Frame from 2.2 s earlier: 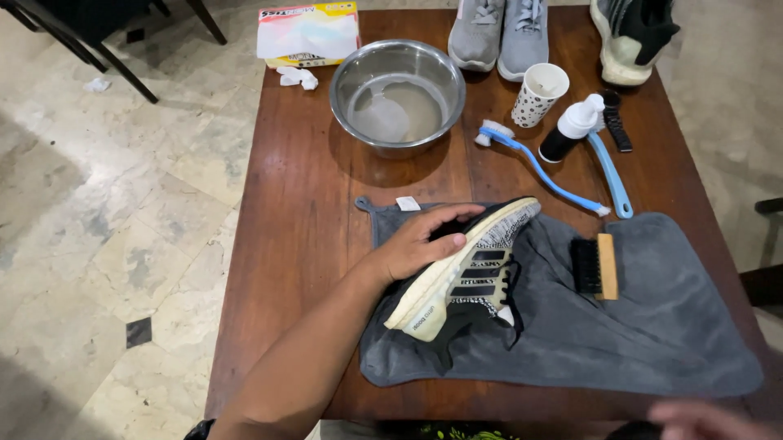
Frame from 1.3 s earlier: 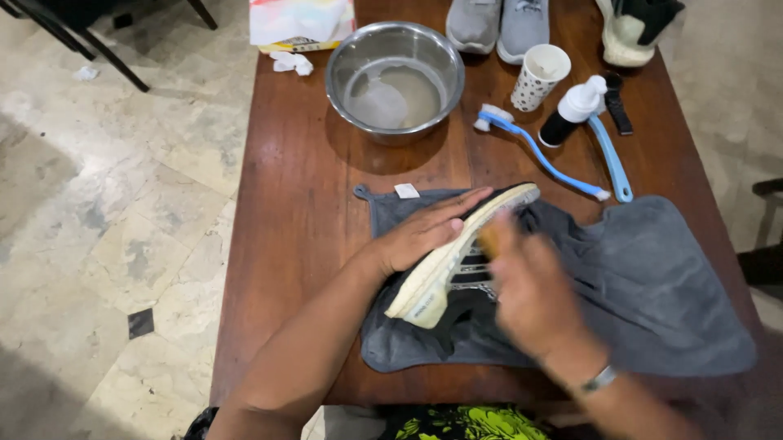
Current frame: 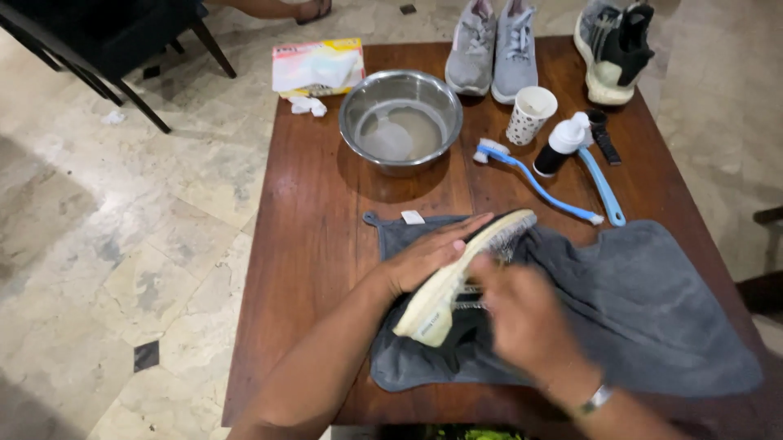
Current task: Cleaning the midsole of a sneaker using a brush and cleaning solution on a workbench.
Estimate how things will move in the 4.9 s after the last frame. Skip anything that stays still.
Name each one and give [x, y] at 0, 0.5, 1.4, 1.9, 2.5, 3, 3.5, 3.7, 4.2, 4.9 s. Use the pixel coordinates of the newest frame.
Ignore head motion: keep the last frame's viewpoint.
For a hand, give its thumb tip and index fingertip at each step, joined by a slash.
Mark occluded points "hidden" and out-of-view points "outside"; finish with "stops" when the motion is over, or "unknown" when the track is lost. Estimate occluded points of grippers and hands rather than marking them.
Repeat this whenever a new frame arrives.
wooden shoe brush with black bristles: [487, 269] [458, 312] [469, 301] [499, 245] hidden hidden hidden hidden [486, 282] [502, 260]
right hand: [490, 293]/[476, 259] [468, 338]/[445, 308] [474, 324]/[461, 292] [507, 260]/[495, 234] [519, 261]/[501, 241] [468, 299]/[456, 272] [446, 334]/[428, 306] [500, 271]/[486, 247] [513, 284]/[482, 269] [514, 239]/[479, 259]

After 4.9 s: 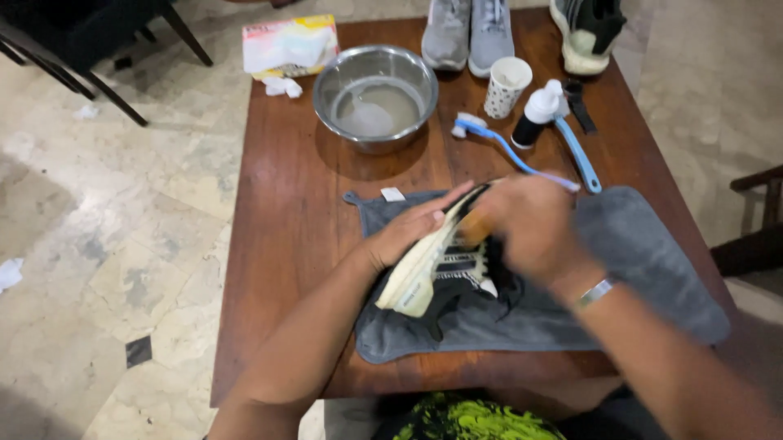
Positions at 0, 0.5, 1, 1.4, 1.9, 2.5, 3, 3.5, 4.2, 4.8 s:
black and white knit sneaker with cream sole: [440, 254] [443, 254] [442, 252] [444, 246] [445, 242] [445, 241] [444, 237] [443, 237] [445, 253] [449, 253]
wooden shoe brush with black bristles: [475, 227] [462, 237] [457, 250] [440, 278] [427, 290] [417, 302] [424, 296] [424, 287] [527, 175] [532, 201]
left hand: [446, 213]/[470, 188] [445, 213]/[471, 188] [446, 213]/[470, 187] [445, 212]/[471, 186] [447, 214]/[471, 187] [444, 210]/[468, 185] [444, 211]/[469, 186] [443, 212]/[465, 185] [444, 216]/[465, 189] [410, 322]/[401, 244]
right hand: [487, 206]/[455, 229] [470, 239]/[455, 223] [482, 234]/[459, 215] [442, 290]/[417, 271] [409, 309]/[415, 271] [412, 319]/[414, 309] [418, 316]/[416, 300] [420, 301]/[415, 284] [518, 182]/[531, 161] [529, 207]/[528, 174]

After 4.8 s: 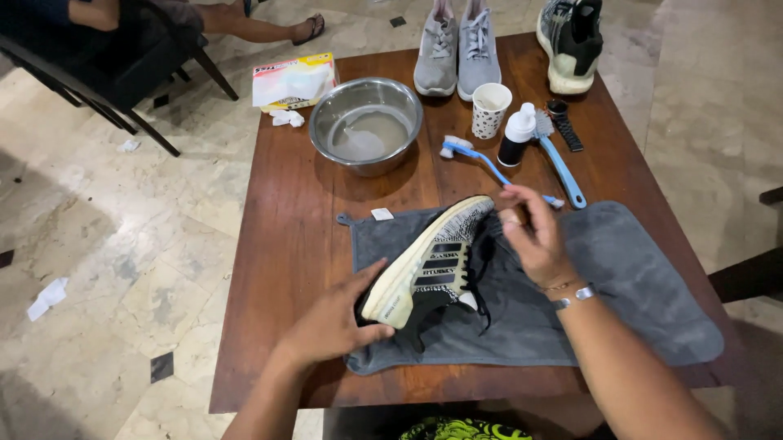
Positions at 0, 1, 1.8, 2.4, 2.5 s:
black and white knit sneaker with cream sole: [431, 266] [416, 241] [409, 248] [419, 237] [421, 241]
wooden shoe brush with black bristles: [511, 216] [479, 219] [440, 216] [371, 296] [365, 320]
left hand: [392, 332]/[386, 259] [402, 211]/[413, 190] [415, 209]/[425, 205] [420, 212]/[429, 213] [419, 209]/[429, 212]
right hand: [509, 221]/[507, 191] [473, 220]/[473, 180] [430, 219]/[442, 205] [371, 305]/[383, 301] [362, 333]/[364, 318]

